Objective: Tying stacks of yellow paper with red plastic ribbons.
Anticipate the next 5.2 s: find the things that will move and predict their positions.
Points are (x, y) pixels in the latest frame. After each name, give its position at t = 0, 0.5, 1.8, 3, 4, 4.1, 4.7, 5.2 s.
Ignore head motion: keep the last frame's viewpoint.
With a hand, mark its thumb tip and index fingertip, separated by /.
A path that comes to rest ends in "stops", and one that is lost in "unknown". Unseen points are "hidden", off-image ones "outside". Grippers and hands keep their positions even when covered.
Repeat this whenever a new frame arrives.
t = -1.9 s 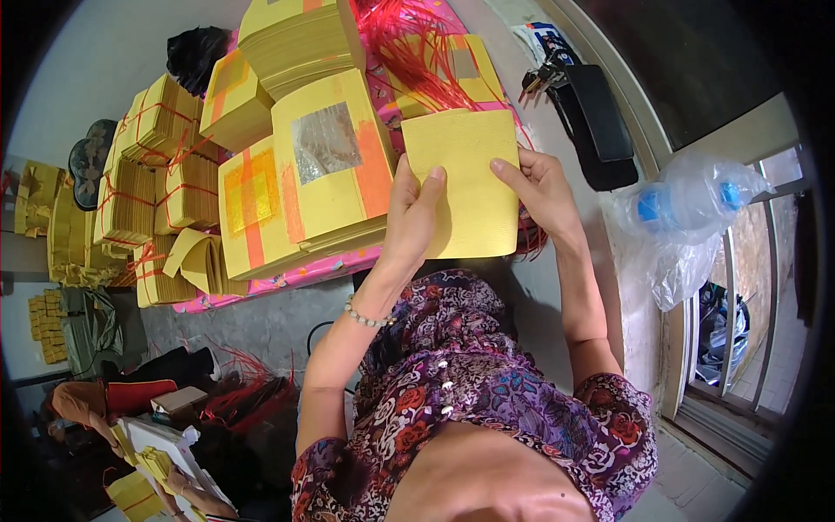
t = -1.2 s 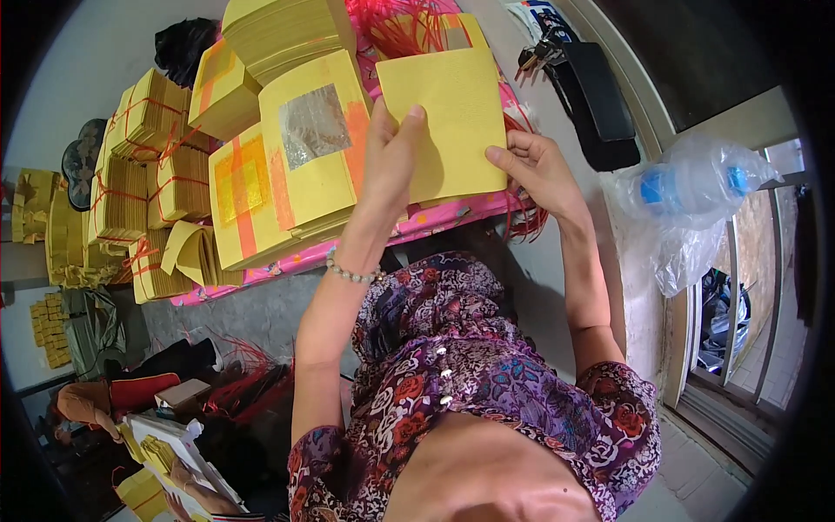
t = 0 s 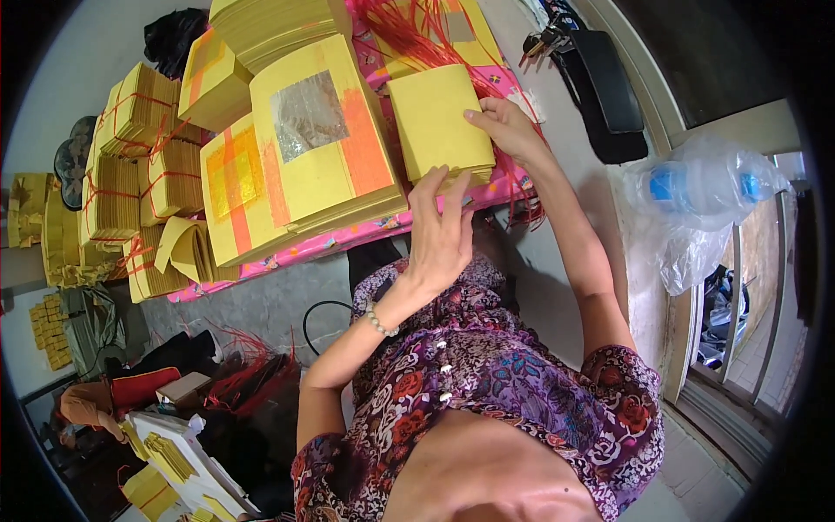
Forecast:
left hand: (467, 214)/(467, 172) (457, 214)/(444, 167) (454, 213)/(455, 165) (349, 207)/(343, 188) (355, 206)/(349, 185) (354, 206)/(348, 184) (330, 204)/(305, 173) (272, 196)/(255, 175)
right hand: (464, 112)/(460, 114) (469, 122)/(471, 126) (456, 122)/(458, 85) (399, 189)/(381, 148) (302, 49)/(297, 42) (297, 54)/(293, 48) (339, 42)/(335, 22) (379, 97)/(377, 70)

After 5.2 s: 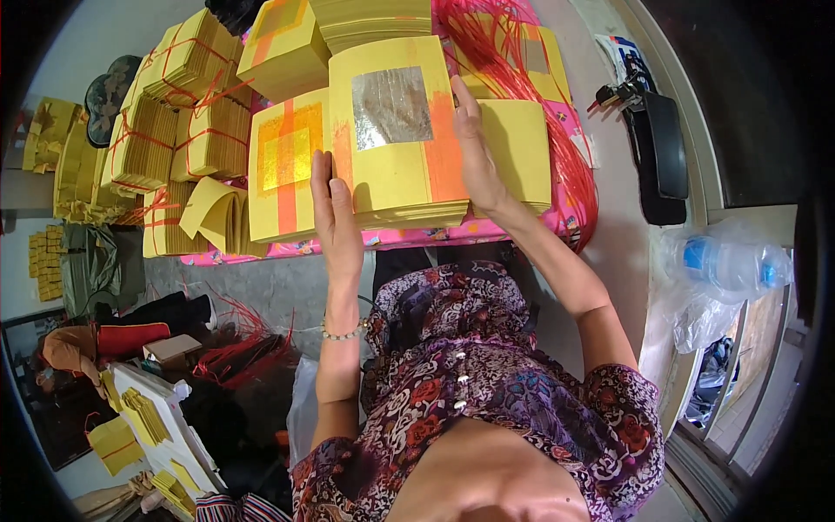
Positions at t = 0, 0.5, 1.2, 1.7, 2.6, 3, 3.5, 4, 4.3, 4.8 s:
sheaf of yellow paper with silver foil: (395, 121) (395, 121) (395, 120) (395, 119) (394, 117) (391, 114) (388, 106) (427, 119) (429, 147) (455, 132)
left hand: (331, 182)/(313, 155) (381, 197)/(368, 167) (414, 202)/(414, 190) (410, 186)/(405, 180) (411, 186)/(405, 180) (415, 186)/(408, 173) (396, 176)/(401, 144) (354, 196)/(358, 174) (368, 203)/(378, 178) (348, 170)/(355, 137)
right hand: (466, 112)/(459, 82) (466, 143)/(458, 119) (460, 187)/(468, 178) (474, 192)/(482, 159) (462, 178)/(476, 167) (456, 162)/(467, 150) (441, 141)/(429, 116) (434, 175)/(478, 40) (450, 175)/(491, 43) (583, 170)/(527, 112)

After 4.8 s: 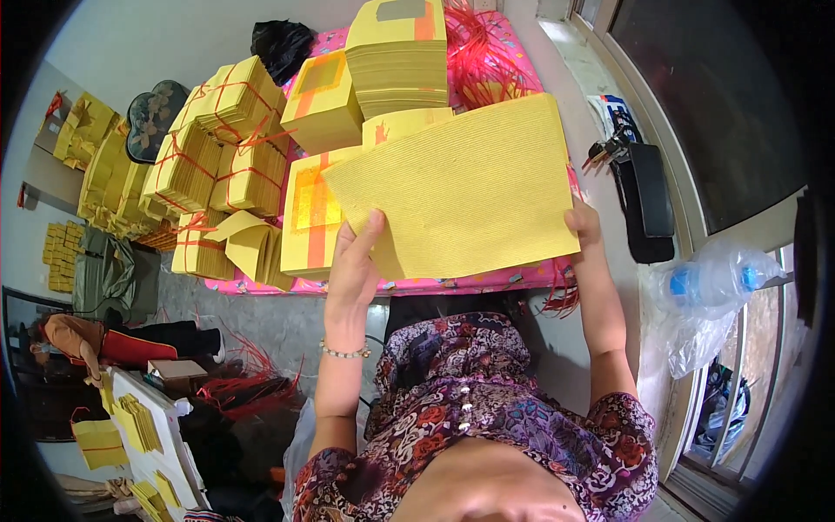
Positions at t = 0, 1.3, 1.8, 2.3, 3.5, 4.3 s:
sheaf of yellow paper with silver foil: (463, 189) (470, 219) (461, 194) (470, 185) (485, 203) (497, 193)
left hand: (374, 214)/(381, 188) (442, 211)/(449, 187) (446, 205)/(403, 165) (455, 192)/(439, 166) (466, 148)/(463, 124) (483, 177)/(473, 150)
right hand: (569, 216)/(525, 171) (480, 212)/(473, 179) (462, 224)/(478, 157) (473, 204)/(480, 160) (495, 196)/(487, 177) (505, 188)/(502, 167)

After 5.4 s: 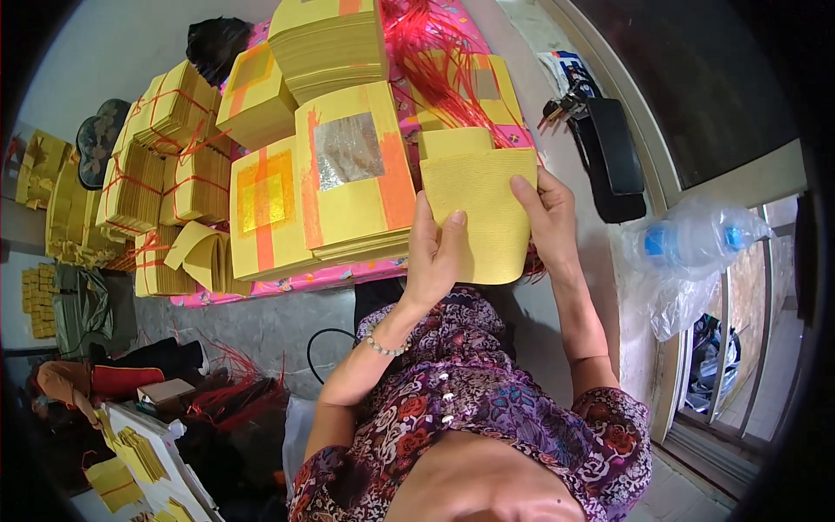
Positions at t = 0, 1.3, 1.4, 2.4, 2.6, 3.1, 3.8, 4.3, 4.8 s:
sheaf of yellow paper with silver foil: (479, 214) (494, 212) (493, 211) (479, 173) (461, 169) (386, 172) (360, 183) (363, 188) (368, 181)
left hand: (462, 211)/(453, 179) (480, 195)/(482, 177) (480, 193)/(482, 177) (465, 168)/(460, 146) (444, 174)/(431, 141) (358, 189)/(335, 152) (341, 197)/(316, 164) (344, 199)/(323, 171) (343, 198)/(322, 169)
right hand: (513, 181)/(502, 166) (518, 201)/(508, 202) (518, 203)/(508, 204) (515, 225)/(511, 219) (510, 215)/(505, 199) (442, 161)/(436, 144) (414, 171)/(409, 112) (404, 194)/(385, 125) (429, 174)/(427, 107)

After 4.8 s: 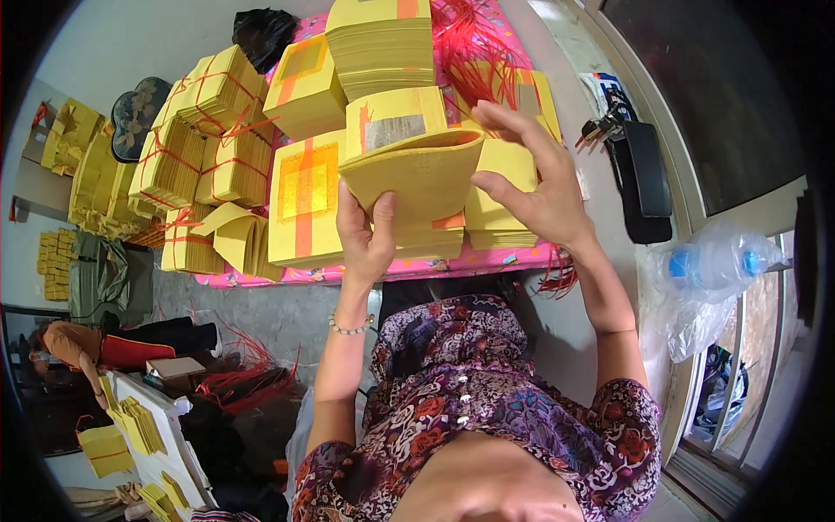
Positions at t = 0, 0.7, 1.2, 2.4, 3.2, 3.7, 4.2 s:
sheaf of yellow paper with silver foil: (415, 177) (535, 180) (516, 176) (515, 192) stops
left hand: (390, 191)/(372, 161) (474, 140)/(469, 119) (482, 147)/(454, 117) (482, 173)/(467, 137) (492, 175)/(483, 137) (486, 251)/(497, 208) (490, 246)/(497, 201)
right hand: (477, 176)/(481, 112) (528, 159)/(521, 144) (513, 171)/(519, 173) (516, 191)/(535, 178) (502, 189)/(511, 153) (503, 193)/(512, 156) (507, 182)/(514, 144)

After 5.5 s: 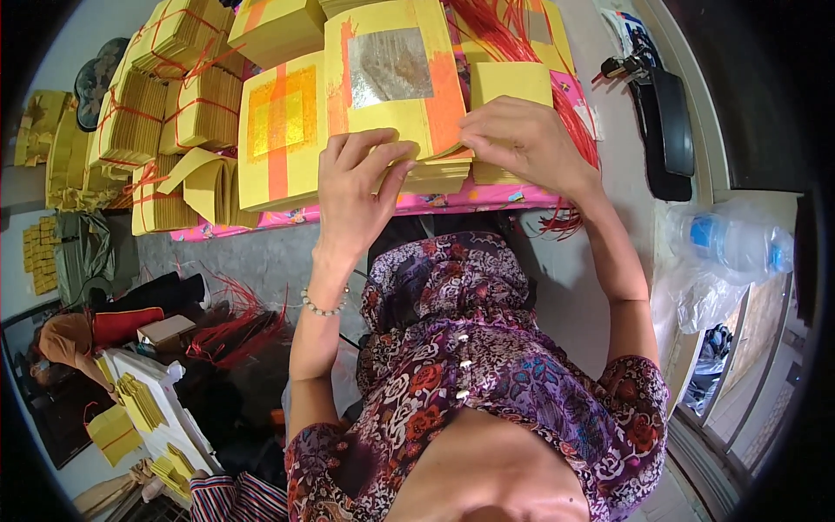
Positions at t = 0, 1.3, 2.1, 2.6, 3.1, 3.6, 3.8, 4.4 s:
sheaf of yellow paper with silver foil: (393, 81) (383, 55) (430, 104) (472, 100) (480, 93) (492, 108) (493, 112) (479, 98)
left hand: (403, 164)/(406, 145) (317, 142)/(316, 120) (348, 110)/(357, 78) (434, 95)/(435, 56) (451, 91)/(411, 59) (460, 106)/(430, 57) (459, 106)/(430, 60) (455, 73)/(451, 48)
right hand: (475, 145)/(472, 133) (473, 77)/(488, 20) (510, 14)/(472, 13) (469, 82)/(455, 47) (488, 118)/(495, 58) (502, 127)/(503, 74) (503, 127)/(504, 76) (494, 97)/(484, 71)

